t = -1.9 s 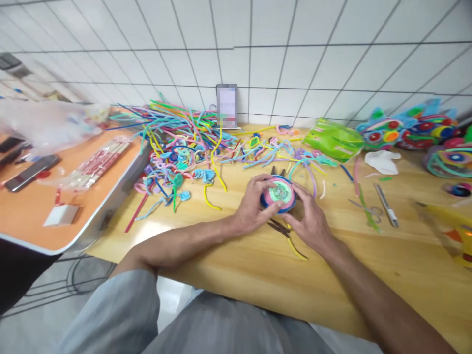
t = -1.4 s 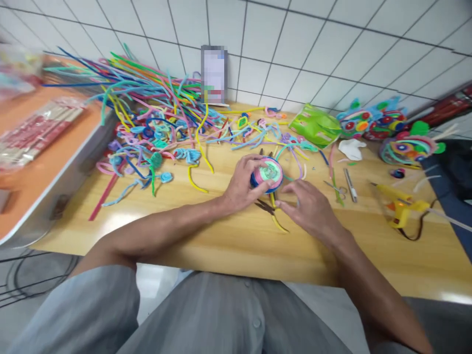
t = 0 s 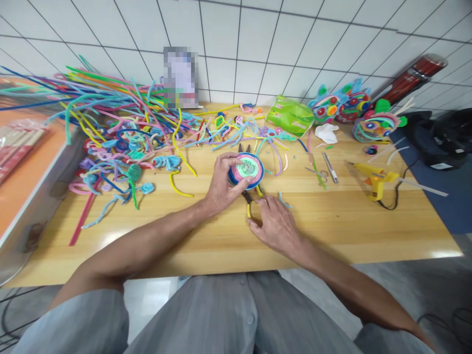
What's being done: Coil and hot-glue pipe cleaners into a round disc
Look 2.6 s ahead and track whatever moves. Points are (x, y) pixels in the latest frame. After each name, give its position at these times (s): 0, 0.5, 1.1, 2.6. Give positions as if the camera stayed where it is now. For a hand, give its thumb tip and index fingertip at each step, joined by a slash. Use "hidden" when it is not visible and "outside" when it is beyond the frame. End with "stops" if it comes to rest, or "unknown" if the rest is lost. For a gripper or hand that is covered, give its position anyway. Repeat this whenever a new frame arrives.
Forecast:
right hand: (251, 216)/(254, 207) (253, 203)/(261, 179) (248, 189)/(257, 159) (247, 187)/(252, 160)

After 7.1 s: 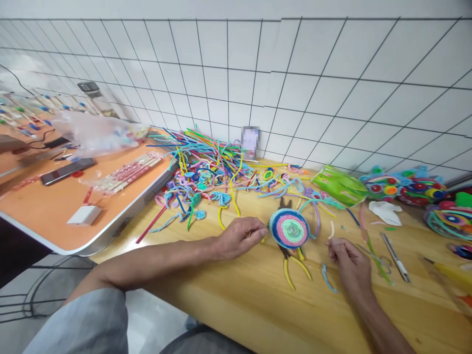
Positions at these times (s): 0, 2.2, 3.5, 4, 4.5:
left hand: (266, 231)/(264, 239) (207, 151)/(210, 153) (212, 167)/(217, 165) (212, 165)/(214, 165) (214, 167)/(217, 162)

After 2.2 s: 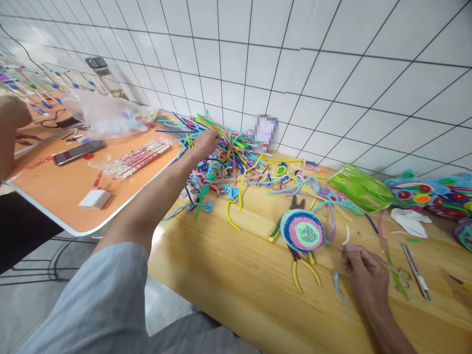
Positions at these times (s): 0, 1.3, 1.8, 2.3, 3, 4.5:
left hand: (217, 141)/(220, 143) (222, 157)/(226, 156) (221, 156)/(223, 155) (224, 158)/(227, 153) (214, 147)/(216, 150) (241, 157)/(242, 159)

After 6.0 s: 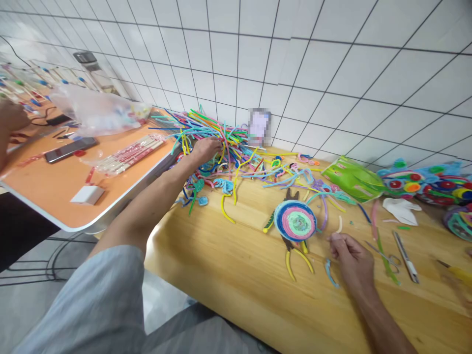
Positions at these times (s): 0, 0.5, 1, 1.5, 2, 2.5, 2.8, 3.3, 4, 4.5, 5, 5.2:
long yellow pipe cleaner: (240, 170) (240, 170) (240, 170) (240, 170) (240, 168) (242, 133) (318, 207) (354, 287) (324, 211) stops
light blue pipe cleaner: hidden hidden hidden hidden hidden hidden hidden (289, 190) (300, 174) (297, 172) (297, 169) (299, 165)
left hand: (219, 149)/(221, 150) (216, 148)/(223, 150) (219, 152)/(225, 153) (226, 147)/(226, 146) (243, 166)/(236, 166) (246, 148)/(242, 159) (306, 228)/(290, 234) (341, 306)/(312, 307) (293, 181)/(289, 180) (288, 175)/(289, 179) (289, 168)/(289, 173) (287, 163)/(287, 169)
right hand: (330, 232)/(326, 242) (330, 233)/(328, 243) (330, 231)/(327, 242) (331, 231)/(327, 242) (330, 231)/(327, 244) (333, 232)/(328, 244) (345, 247)/(337, 242) (372, 270)/(347, 276) (310, 178)/(311, 182) (308, 174)/(311, 182) (305, 171)/(306, 172) (315, 164)/(315, 167)

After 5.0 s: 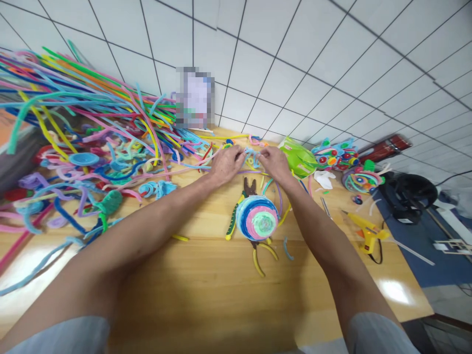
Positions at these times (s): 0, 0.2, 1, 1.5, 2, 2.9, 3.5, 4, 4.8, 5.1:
long yellow pipe cleaner: (287, 211) (287, 211) (287, 211) (287, 211) (287, 211) (287, 211) (287, 211) (287, 211) (377, 217) outside
light blue pipe cleaner: (251, 154) (253, 151) (249, 147) (239, 147) (261, 142) hidden hidden hidden hidden hidden
short blue pipe cleaner scrap: (287, 249) (287, 249) (287, 249) (287, 249) (287, 249) (287, 249) (286, 244) (289, 243) (293, 240) (293, 240)
left hand: (243, 154)/(243, 159) (240, 149)/(240, 156) (246, 143)/(241, 149) (243, 135)/(239, 140) (230, 144)/(228, 147) (211, 146)/(204, 141) (207, 143)/(198, 144) (225, 144)/(209, 140) (227, 147)/(226, 145) (233, 122)/(238, 127)
right hand: (258, 156)/(258, 156) (267, 148)/(267, 151) (241, 150)/(250, 161) (262, 144)/(265, 151) (259, 147)/(258, 148) (297, 219)/(299, 221) (286, 247)/(289, 251) (303, 229)/(303, 230) unknown

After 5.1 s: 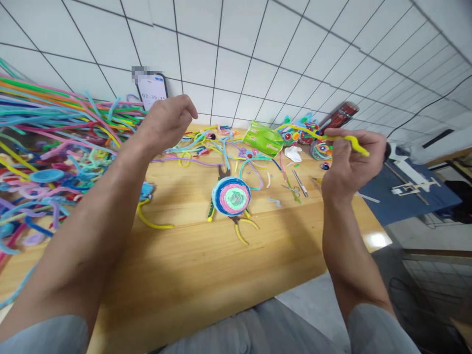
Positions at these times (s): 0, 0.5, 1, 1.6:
long yellow pipe cleaner: (324, 138) (271, 166) (285, 166) (281, 182)
left hand: (189, 114)/(198, 118) (262, 172)/(252, 180) (259, 149)/(238, 165) (232, 146)/(222, 155)
right hand: (342, 139)/(340, 132) (280, 165)/(272, 162) (305, 170)/(298, 167) (296, 191)/(290, 185)

